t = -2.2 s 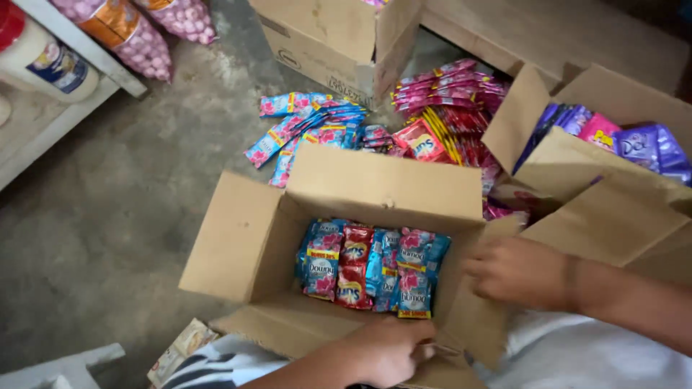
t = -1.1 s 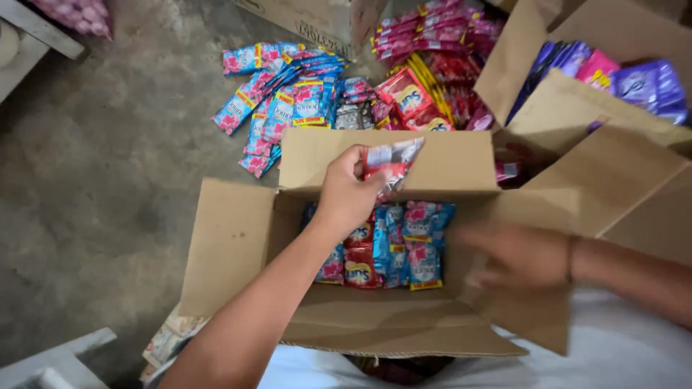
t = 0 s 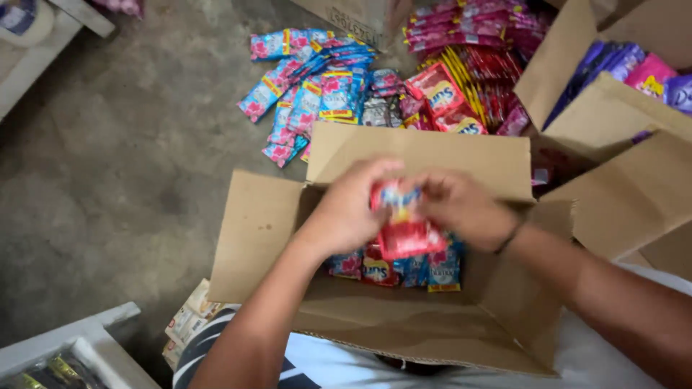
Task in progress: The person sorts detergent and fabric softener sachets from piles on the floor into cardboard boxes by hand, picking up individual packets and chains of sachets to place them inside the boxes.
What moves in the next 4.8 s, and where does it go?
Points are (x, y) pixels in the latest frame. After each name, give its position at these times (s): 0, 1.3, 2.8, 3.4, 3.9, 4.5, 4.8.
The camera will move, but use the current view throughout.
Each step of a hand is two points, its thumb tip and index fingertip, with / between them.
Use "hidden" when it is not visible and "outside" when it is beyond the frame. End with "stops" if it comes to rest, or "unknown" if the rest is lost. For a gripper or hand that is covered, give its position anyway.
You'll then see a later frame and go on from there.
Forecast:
open cardboard box of red and blue sachets: (400, 254) (390, 237) (383, 247) stops
small red Surf sachet: (407, 219) hidden (329, 223) stops
strip of red Surf sachets: (443, 99) (430, 94) (445, 208) (433, 205) (380, 169) (381, 133) (354, 180)
left hand: (388, 206)/(392, 163) (352, 192)/(345, 182) (433, 232)/(433, 187) (422, 197)/(437, 183) (335, 143)/(358, 133) (354, 117)/(378, 106) (249, 81)/(265, 62)
right hand: (416, 206)/(396, 196) (419, 125)/(428, 133) (490, 146)/(491, 106) (459, 170)/(447, 156) (453, 194)/(435, 172) (419, 189)/(404, 171) (478, 278)/(456, 265)

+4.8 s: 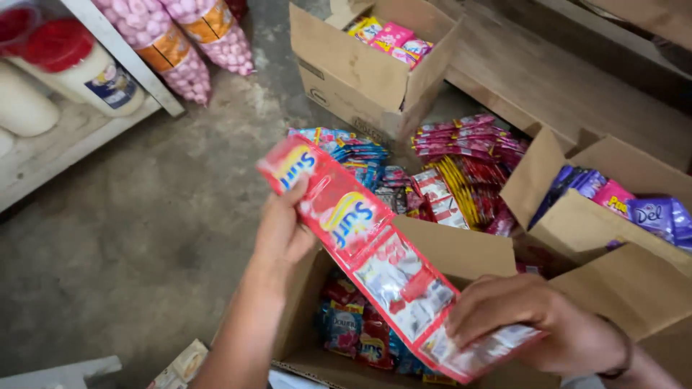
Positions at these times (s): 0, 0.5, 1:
strip of red Surf sachets: (378, 259) (380, 245) (380, 248)
left hand: (305, 175)/(317, 162) (341, 194)/(367, 184) (316, 188)/(323, 170)
right hand: (482, 355)/(462, 341) (434, 299)/(436, 273) (480, 335)/(468, 329)

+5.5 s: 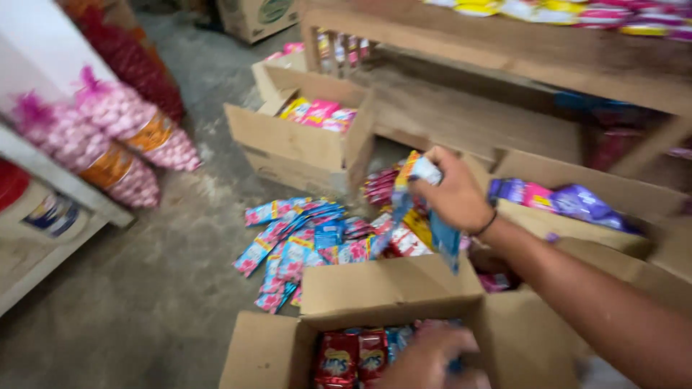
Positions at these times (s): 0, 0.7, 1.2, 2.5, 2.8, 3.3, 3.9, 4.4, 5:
strip of blue Downy sachets: (416, 200) (455, 329) (473, 329) (437, 309) (396, 302) (453, 310) (439, 304) (430, 310) (408, 349)
left hand: (471, 374)/(462, 351) (471, 384)/(472, 352) (430, 269)/(468, 287) (384, 282)/(440, 292) (387, 258)/(405, 239) (445, 341)/(471, 333) (430, 337)/(459, 321) (444, 327)/(460, 303) (361, 246)/(383, 225)
right hand: (413, 188)/(419, 175) (465, 290)/(456, 259) (464, 274)/(453, 261) (453, 301)/(429, 299) (409, 349)/(399, 354) (470, 257)/(423, 273) (471, 256)/(441, 264) (493, 281)/(447, 283) (435, 369)/(425, 370)

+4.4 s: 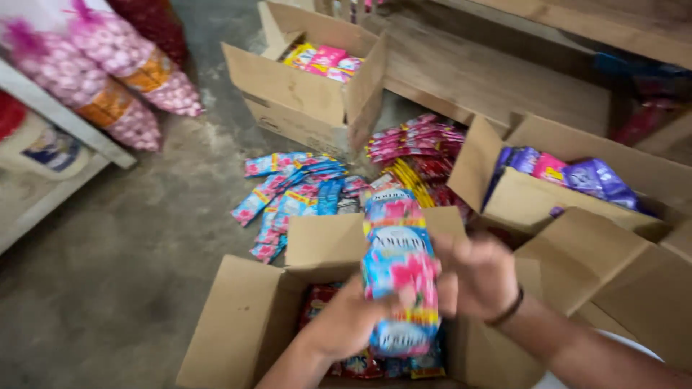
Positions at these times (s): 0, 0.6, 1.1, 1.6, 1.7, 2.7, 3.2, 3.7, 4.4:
strip of blue Downy sachets: (400, 272) (380, 310) (435, 223) (438, 260) (427, 302) (416, 241) (396, 253) (389, 261) (389, 254)
left hand: (413, 290)/(433, 267) (331, 203)/(360, 183) (420, 305)/(431, 290) (411, 282)/(431, 287) (399, 273)/(420, 267) (430, 272)/(430, 258) (393, 244)/(403, 240) (381, 238)/(388, 229) (382, 246)/(392, 236)
right hand: (468, 246)/(420, 247) (404, 330)/(395, 330) (450, 223)/(431, 216) (483, 216)/(484, 177) (475, 257)/(449, 203) (430, 220)/(413, 216) (412, 299)/(399, 225) (404, 285)/(392, 222) (419, 263)/(423, 259)

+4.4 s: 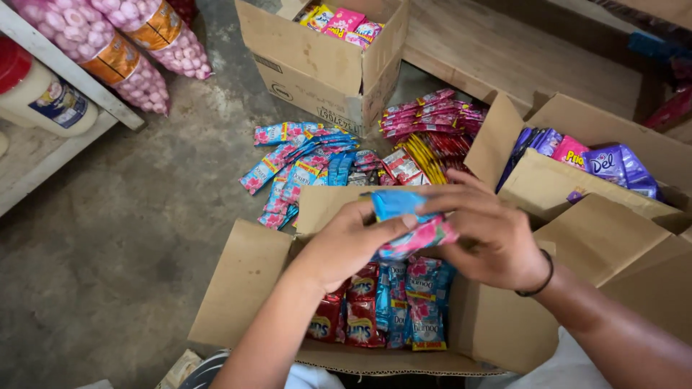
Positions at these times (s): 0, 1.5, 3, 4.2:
strip of blue Downy sachets: (411, 225) (373, 121) (449, 237) (394, 292)
left hand: (405, 216)/(415, 208) (362, 38)/(366, 14) (436, 260)/(428, 205) (356, 302)/(350, 293)
right hand: (441, 237)/(447, 233) (404, 252)/(390, 233) (498, 202)/(460, 204) (424, 316)/(418, 307)

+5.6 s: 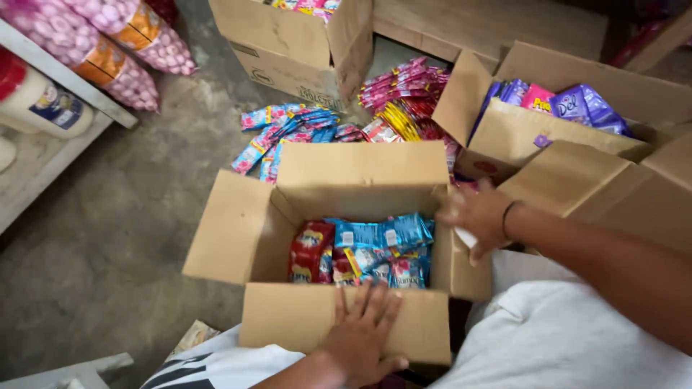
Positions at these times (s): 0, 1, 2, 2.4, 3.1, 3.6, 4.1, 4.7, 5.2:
open cardboard box of red and blue sachets: (357, 249) (351, 211) (353, 193) (336, 183) stops
strip of red Surf sachets: (382, 132) (382, 132) (397, 124) (394, 84) (329, 60) (338, 71) (356, 62) (417, 32) (420, 40)
left hand: (398, 349)/(398, 290) (312, 208)/(318, 206) (307, 200)/(313, 192) (334, 161)/(334, 146) (323, 65)/(309, 38) (333, 94)/(344, 80) (325, 80)/(338, 81) (364, 156)/(369, 155) (385, 203)/(383, 199)
right hand: (476, 257)/(439, 211) (416, 207)/(394, 183) (408, 135)/(420, 134) (412, 82)/(403, 89) (389, 106)/(375, 108) (364, 93)/(361, 86) (377, 93)/(378, 85) (429, 55)/(426, 43) (481, 13)/(481, 3)

